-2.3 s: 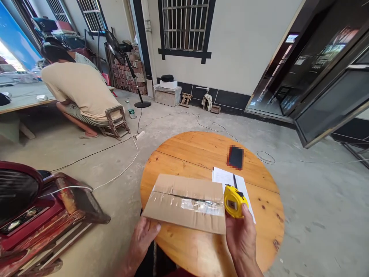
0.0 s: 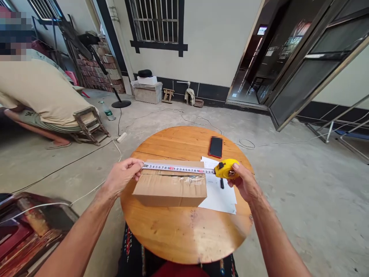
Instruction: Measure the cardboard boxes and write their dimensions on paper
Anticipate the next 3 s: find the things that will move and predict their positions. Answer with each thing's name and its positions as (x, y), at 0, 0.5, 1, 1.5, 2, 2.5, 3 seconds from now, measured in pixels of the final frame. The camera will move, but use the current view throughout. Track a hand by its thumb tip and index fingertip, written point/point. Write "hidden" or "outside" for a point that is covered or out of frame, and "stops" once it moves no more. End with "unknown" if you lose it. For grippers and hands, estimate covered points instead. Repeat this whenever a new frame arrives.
yellow tape measure: (227, 168) (218, 168) (227, 162) (226, 162) (233, 167) (230, 164) (230, 164)
left hand: (146, 164)/(144, 166) (146, 166)/(145, 169) (147, 166)/(146, 169) (148, 165)/(147, 167) (147, 163)/(147, 163) (149, 178)/(150, 171) (160, 193)/(163, 187)
right hand: (231, 163)/(224, 165) (223, 170)/(220, 163) (233, 164)/(229, 161) (232, 166)/(219, 159) (228, 174)/(220, 163) stops

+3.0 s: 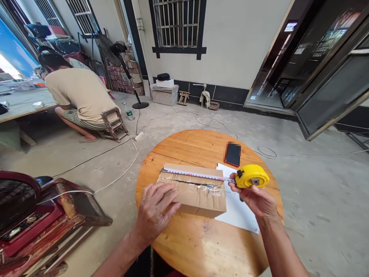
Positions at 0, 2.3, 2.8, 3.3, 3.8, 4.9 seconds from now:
brown cardboard box: (192, 189) (177, 169) (182, 164) stops
yellow tape measure: (252, 177) (235, 265) (205, 221) (196, 226) (186, 235) (224, 276)
left hand: (175, 199)/(178, 194) (169, 155)/(173, 153) (160, 162)/(162, 155) (165, 192)/(157, 180) (164, 185)/(165, 180) (160, 235)/(165, 225)
right hand: (250, 186)/(240, 172) (233, 262)/(238, 247) (202, 222)/(206, 202) (194, 226)/(199, 209) (186, 239)/(192, 217) outside/(207, 263)

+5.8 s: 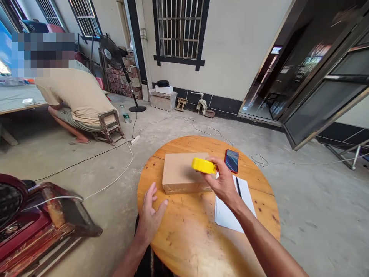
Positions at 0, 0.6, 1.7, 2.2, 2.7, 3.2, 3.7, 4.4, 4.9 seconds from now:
brown cardboard box: (186, 172) (187, 172) (177, 173) stops
yellow tape measure: (204, 165) (188, 169) stops
black pen: (239, 188) (239, 188) (243, 192) (282, 208) (269, 212) (292, 211) (260, 198) (261, 210) (271, 209)
left hand: (165, 197)/(154, 184) (172, 190)/(163, 177) (188, 239)/(192, 231) (220, 227)/(221, 207) (223, 235)/(225, 213) (229, 225)/(234, 214) (226, 223)/(229, 213) (224, 222)/(228, 209) (225, 221)/(229, 209)
right hand: (204, 172)/(204, 162) (209, 177)/(205, 166) (243, 197)/(244, 195) (275, 211)/(268, 205) (261, 216)/(258, 212) (289, 212)/(283, 208) (259, 195)/(251, 193) (255, 208)/(249, 202) (260, 204)/(257, 202)

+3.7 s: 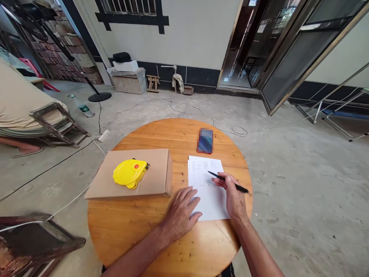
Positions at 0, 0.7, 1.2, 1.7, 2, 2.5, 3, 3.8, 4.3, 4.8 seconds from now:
black pen: (228, 182) (229, 195) (240, 194) (213, 168) (212, 177) (206, 180) stops
left hand: (197, 213)/(200, 201) (196, 211)/(200, 197) (197, 210)/(201, 196) (198, 212)/(200, 197) (198, 212)/(198, 204) (194, 205)/(197, 193) (194, 204)/(197, 191) stops
right hand: (228, 177)/(221, 176) (224, 192)/(220, 185) (230, 187)/(228, 184) (204, 165)/(202, 167) (201, 175)/(201, 177) (196, 176)/(195, 179) stops

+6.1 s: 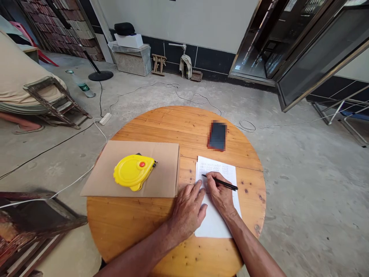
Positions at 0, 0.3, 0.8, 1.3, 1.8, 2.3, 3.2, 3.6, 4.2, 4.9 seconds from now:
black pen: (220, 182) (220, 181) (219, 182) (221, 182) (224, 182) (222, 190) (217, 190) (217, 190) (221, 192) (225, 193)
left hand: (202, 204)/(205, 191) (202, 204)/(205, 191) (202, 204)/(205, 191) (202, 204)/(205, 190) (202, 204)/(205, 192) (199, 207)/(204, 201) (200, 207)/(205, 198) stops
right hand: (208, 176)/(205, 178) (208, 175)/(205, 178) (208, 176)/(205, 178) (210, 176)/(207, 179) (212, 176)/(209, 178) (210, 184)/(207, 186) (207, 184)/(205, 185) (207, 184)/(204, 186) (209, 184)/(207, 187) (212, 186)/(210, 188)

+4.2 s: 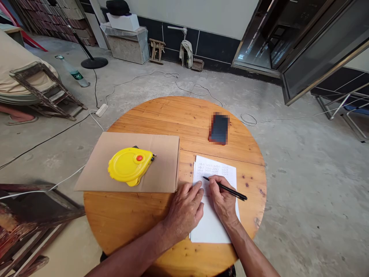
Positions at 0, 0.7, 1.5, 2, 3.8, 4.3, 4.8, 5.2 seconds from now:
brown cardboard box: (131, 162) (131, 162) (131, 162) (131, 162) (131, 162) (131, 162) (136, 165) (158, 179)
yellow tape measure: (131, 165) (131, 165) (131, 165) (131, 165) (131, 165) (131, 165) (135, 160) (158, 181)
black pen: (225, 188) (228, 189) (222, 194) (215, 192) stops
left hand: (200, 201)/(206, 192) (201, 201)/(207, 191) (200, 202)/(207, 192) (191, 248)/(202, 223) (201, 247)/(201, 226) (76, 260)/(78, 250) unknown
right hand: (211, 179)/(208, 181) (213, 180)/(211, 182) (217, 185)/(210, 175) (218, 219)/(214, 203) unknown

